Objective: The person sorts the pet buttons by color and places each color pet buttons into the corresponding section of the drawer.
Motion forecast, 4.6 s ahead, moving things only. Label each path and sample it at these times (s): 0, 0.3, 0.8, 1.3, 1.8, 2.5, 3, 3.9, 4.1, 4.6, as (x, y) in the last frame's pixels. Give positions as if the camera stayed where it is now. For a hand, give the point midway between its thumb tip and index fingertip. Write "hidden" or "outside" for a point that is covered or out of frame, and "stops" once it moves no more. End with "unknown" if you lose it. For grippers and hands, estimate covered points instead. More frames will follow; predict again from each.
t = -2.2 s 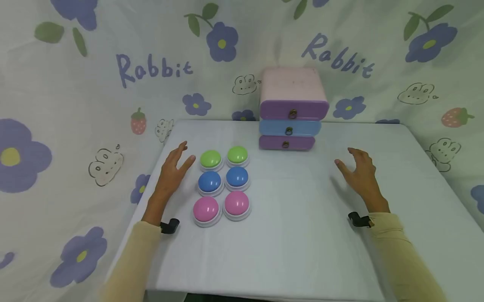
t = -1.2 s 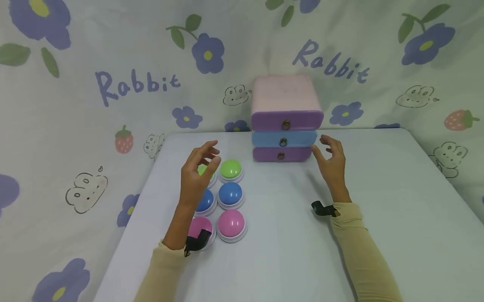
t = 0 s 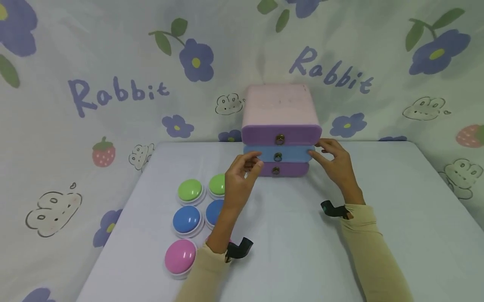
purple drawer with ring pull: (281, 134) (281, 134) (281, 134) (280, 134) (280, 138) (280, 141) (281, 143) (282, 147) stops
left hand: (252, 158) (259, 153) (267, 147) (272, 145) (271, 150) (271, 154) (270, 157) (272, 163) stops

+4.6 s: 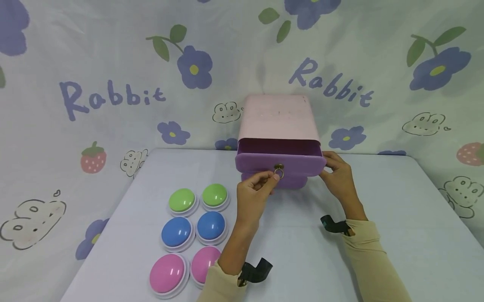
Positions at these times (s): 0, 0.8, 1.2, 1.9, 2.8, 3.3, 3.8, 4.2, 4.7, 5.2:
purple drawer with ring pull: (281, 160) (281, 163) (281, 165) (282, 166) (282, 169) (281, 169) (282, 170) (281, 172) stops
left hand: (269, 177) (270, 180) (271, 183) (272, 185) (273, 189) (273, 190) (273, 192) (273, 194) (273, 196) (273, 198)

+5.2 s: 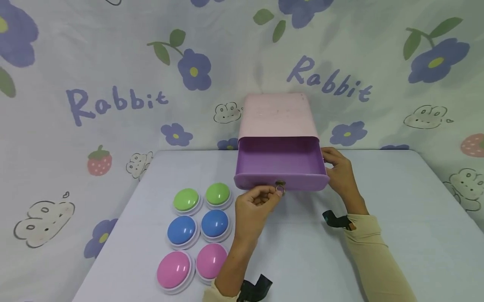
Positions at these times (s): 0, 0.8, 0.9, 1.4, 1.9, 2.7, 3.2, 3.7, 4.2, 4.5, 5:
pink pet button: (175, 271) (175, 271) (175, 271) (175, 271) (165, 270) (182, 226) (206, 182) (239, 154) (258, 149) (260, 164) (260, 164)
left hand: (272, 194) (207, 224) (195, 231) (158, 262) (165, 270) (176, 225) (199, 183) (231, 154) (250, 149) (243, 155) (211, 202)

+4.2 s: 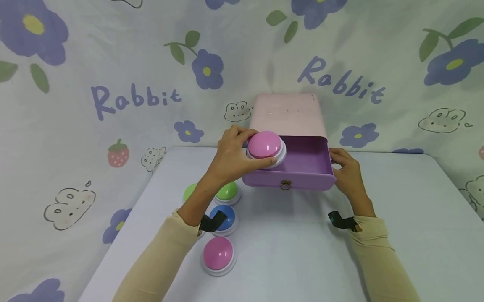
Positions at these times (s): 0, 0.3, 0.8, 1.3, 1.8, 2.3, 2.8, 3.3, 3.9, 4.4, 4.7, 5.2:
pink pet button: (265, 148) (268, 162) stops
pink pet button: (218, 255) (218, 255) (218, 255) (218, 255) (218, 255) (217, 252) (216, 247) (215, 217) (241, 174) (279, 153) (294, 148) (305, 163)
left hand: (257, 148) (251, 153) (219, 197) (209, 226) (205, 248) (207, 256) (206, 251) (204, 219) (229, 175) (270, 154) (284, 150) (290, 142)

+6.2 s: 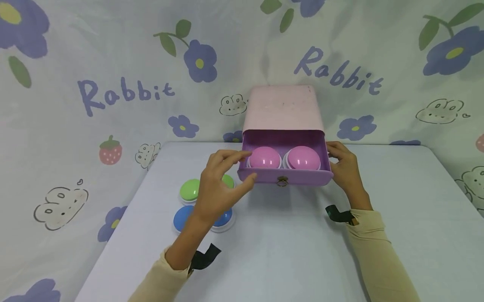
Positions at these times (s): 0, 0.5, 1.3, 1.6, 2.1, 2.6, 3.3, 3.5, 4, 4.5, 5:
purple drawer with ring pull: (284, 166) (284, 166) (284, 166) (285, 166) (284, 165) (282, 160) (282, 151) (282, 149) (282, 144) (282, 141) (283, 138)
left hand: (245, 166) (256, 191) (275, 187) (275, 186) (274, 185) (271, 177) (272, 165) (272, 161) (272, 155) (272, 151) (272, 148)

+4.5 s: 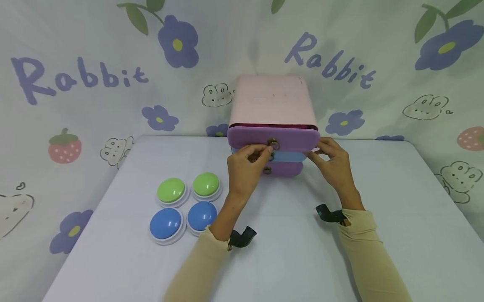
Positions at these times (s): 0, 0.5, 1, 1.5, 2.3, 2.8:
left hand: (262, 149) (262, 146) (263, 142) (263, 140) (261, 141) (217, 155)

